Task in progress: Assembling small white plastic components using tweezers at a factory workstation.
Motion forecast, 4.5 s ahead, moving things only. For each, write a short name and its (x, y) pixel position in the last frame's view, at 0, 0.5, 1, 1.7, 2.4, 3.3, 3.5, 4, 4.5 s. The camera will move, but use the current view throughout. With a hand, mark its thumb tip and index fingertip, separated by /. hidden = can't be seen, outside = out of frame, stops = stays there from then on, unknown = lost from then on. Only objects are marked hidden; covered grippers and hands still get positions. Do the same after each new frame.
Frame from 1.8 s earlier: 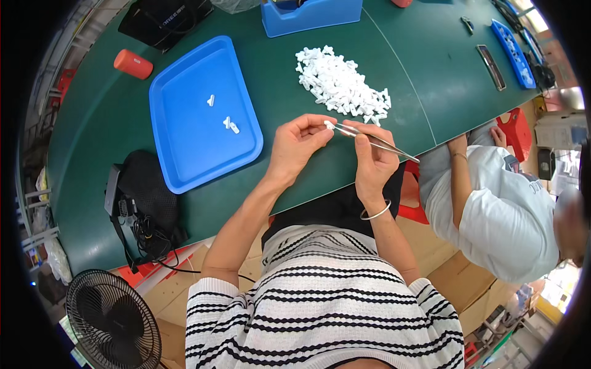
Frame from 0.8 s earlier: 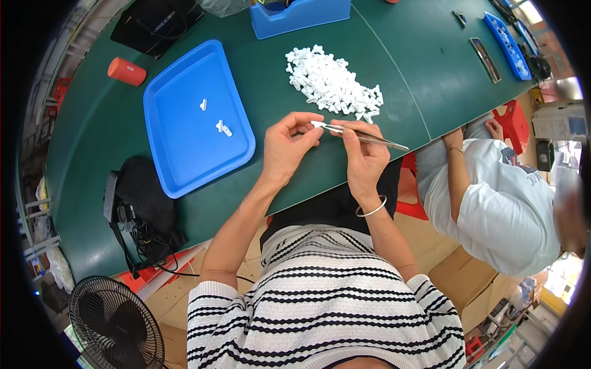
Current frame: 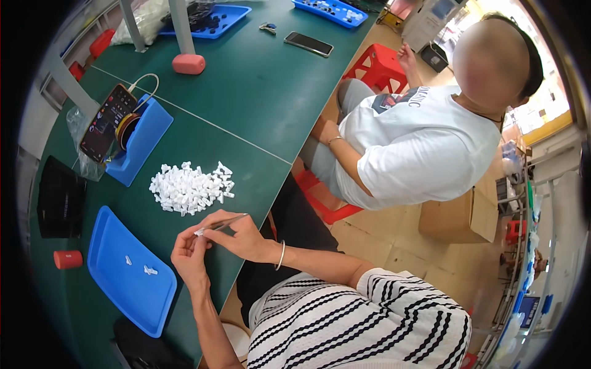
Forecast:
metal tweezers: (224, 222) (223, 220) (218, 224) (228, 219) (238, 214) (217, 216) (221, 215) (229, 213) (235, 216)
right hand: (209, 233)/(204, 228) (208, 231)/(205, 230) (206, 237)/(203, 232) (211, 230)/(208, 228) (216, 224)/(214, 222) (204, 229)/(205, 227) (208, 227)/(208, 227) (213, 224)/(212, 225) (217, 222)/(214, 221)

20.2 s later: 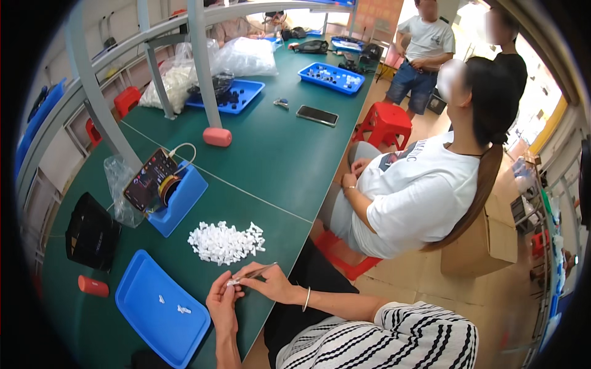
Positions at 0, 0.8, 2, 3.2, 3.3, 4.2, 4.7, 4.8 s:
metal tweezers: (255, 272) (263, 262) (252, 272) (260, 264) (261, 263) (260, 267) (266, 271) (263, 271)
left hand: (231, 284)/(231, 274) (229, 281)/(229, 273) (228, 288)/(222, 283) (239, 281)/(235, 273) (238, 280)/(234, 272) (233, 281)/(232, 272) (239, 289)/(234, 278) (239, 288)/(234, 276)
right hand: (243, 279)/(238, 278) (250, 269)/(247, 263) (239, 281)/(238, 281) (247, 268)/(245, 263) (248, 269)/(246, 264) (247, 273)/(244, 265) (251, 280)/(248, 273) (249, 280)/(244, 273)

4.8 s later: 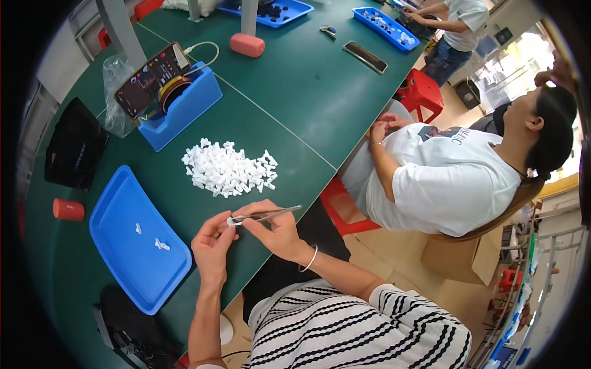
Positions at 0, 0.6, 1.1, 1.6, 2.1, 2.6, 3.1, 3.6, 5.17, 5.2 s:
right hand: (247, 223)/(243, 213) (250, 215)/(245, 209) (249, 222)/(244, 213) (257, 207)/(254, 200) (250, 213)/(246, 205) (251, 212)/(249, 203) (255, 210)/(252, 203) (256, 209)/(253, 200) (243, 222)/(240, 217) (244, 220)/(241, 216)

